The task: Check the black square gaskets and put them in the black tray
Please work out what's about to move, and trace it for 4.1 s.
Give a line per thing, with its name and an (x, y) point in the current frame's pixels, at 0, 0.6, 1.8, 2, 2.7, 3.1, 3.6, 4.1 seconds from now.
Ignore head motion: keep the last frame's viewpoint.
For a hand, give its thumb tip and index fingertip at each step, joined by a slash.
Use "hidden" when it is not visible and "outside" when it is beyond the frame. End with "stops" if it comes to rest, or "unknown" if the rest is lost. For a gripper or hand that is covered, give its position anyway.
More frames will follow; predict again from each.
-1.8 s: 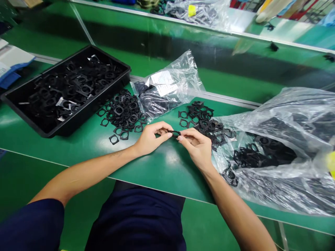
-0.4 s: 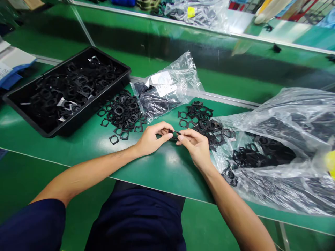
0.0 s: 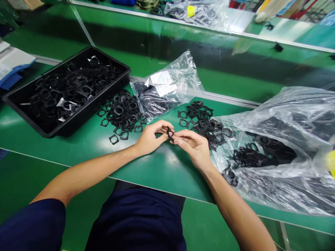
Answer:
left hand: (173, 133)/(172, 130) (173, 133)/(171, 131) (175, 137)/(170, 136) (175, 137)/(170, 136) (174, 139)/(171, 138) stops
right hand: (176, 140)/(174, 136) (177, 137)/(176, 136) (178, 133)/(180, 135) (178, 134)/(179, 135) (177, 134)/(178, 136) stops

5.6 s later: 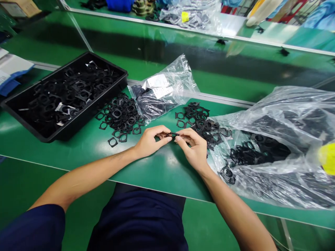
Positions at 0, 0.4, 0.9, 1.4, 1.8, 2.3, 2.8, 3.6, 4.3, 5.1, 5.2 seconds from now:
black square gasket: hidden hidden hidden hidden hidden hidden hidden hidden (190, 140) (185, 138) (183, 138)
left hand: (172, 137)/(171, 136) (174, 136)/(170, 135) (171, 130)/(168, 132) (173, 132)/(169, 134) (173, 132)/(169, 135) (172, 135)/(168, 132) (171, 134)/(168, 133) (85, 84)/(88, 82) (120, 138)/(122, 134) (134, 135)/(140, 135) (139, 131)/(146, 130)
right hand: (175, 136)/(175, 136) (174, 137)/(176, 137) (174, 135)/(176, 137) (175, 133)/(177, 136) (175, 135)/(178, 137) (170, 142)/(171, 137) (167, 143)/(173, 132) (173, 136)/(172, 131) (189, 141)/(186, 138) (189, 142)/(184, 145) (187, 138)/(184, 141)

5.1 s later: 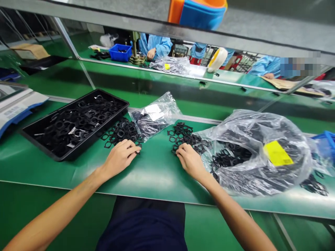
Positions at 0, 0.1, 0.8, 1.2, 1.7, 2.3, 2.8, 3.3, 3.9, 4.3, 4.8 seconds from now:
black square gasket: (176, 149) (174, 149) (166, 142) (163, 146) stops
left hand: (136, 150)/(140, 149) (139, 146)/(145, 144) (157, 141)/(161, 139) (160, 144)/(161, 143) (159, 141)/(158, 141) (160, 143)/(158, 145) (160, 143)/(158, 145) (160, 145)/(158, 146) (160, 145)/(156, 147) stops
right hand: (179, 152)/(176, 156) (177, 148)/(175, 151) (166, 144)/(168, 142) (164, 145)/(163, 144) (162, 150)/(166, 143) (163, 149)/(164, 144) (163, 148)/(164, 145) (164, 148)/(167, 147) (165, 146)/(167, 147) stops

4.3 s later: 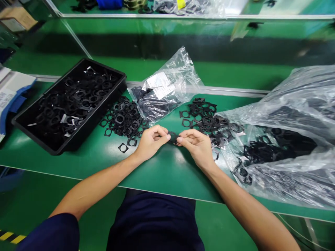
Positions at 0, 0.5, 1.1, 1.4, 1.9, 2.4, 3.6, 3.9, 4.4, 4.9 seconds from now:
left hand: (171, 136)/(165, 138) (172, 135)/(163, 138) (170, 134)/(165, 137) (171, 135)/(166, 139) (171, 136)/(167, 135) (171, 134)/(167, 136) (172, 137)/(169, 136) (169, 134)/(171, 132) (170, 136)/(170, 136) (173, 141)/(173, 140)

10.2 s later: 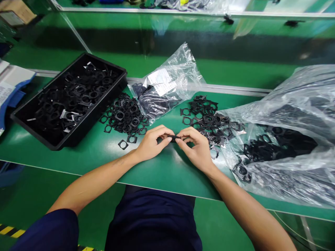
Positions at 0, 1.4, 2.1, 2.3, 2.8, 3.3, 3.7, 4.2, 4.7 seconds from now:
left hand: (172, 136)/(173, 137) (171, 137)/(173, 138) (171, 137)/(173, 138) (172, 137)/(173, 138) (171, 137)/(173, 138) (172, 137)/(174, 138) (173, 138)/(173, 136) (172, 135)/(171, 134) (169, 133)/(172, 130)

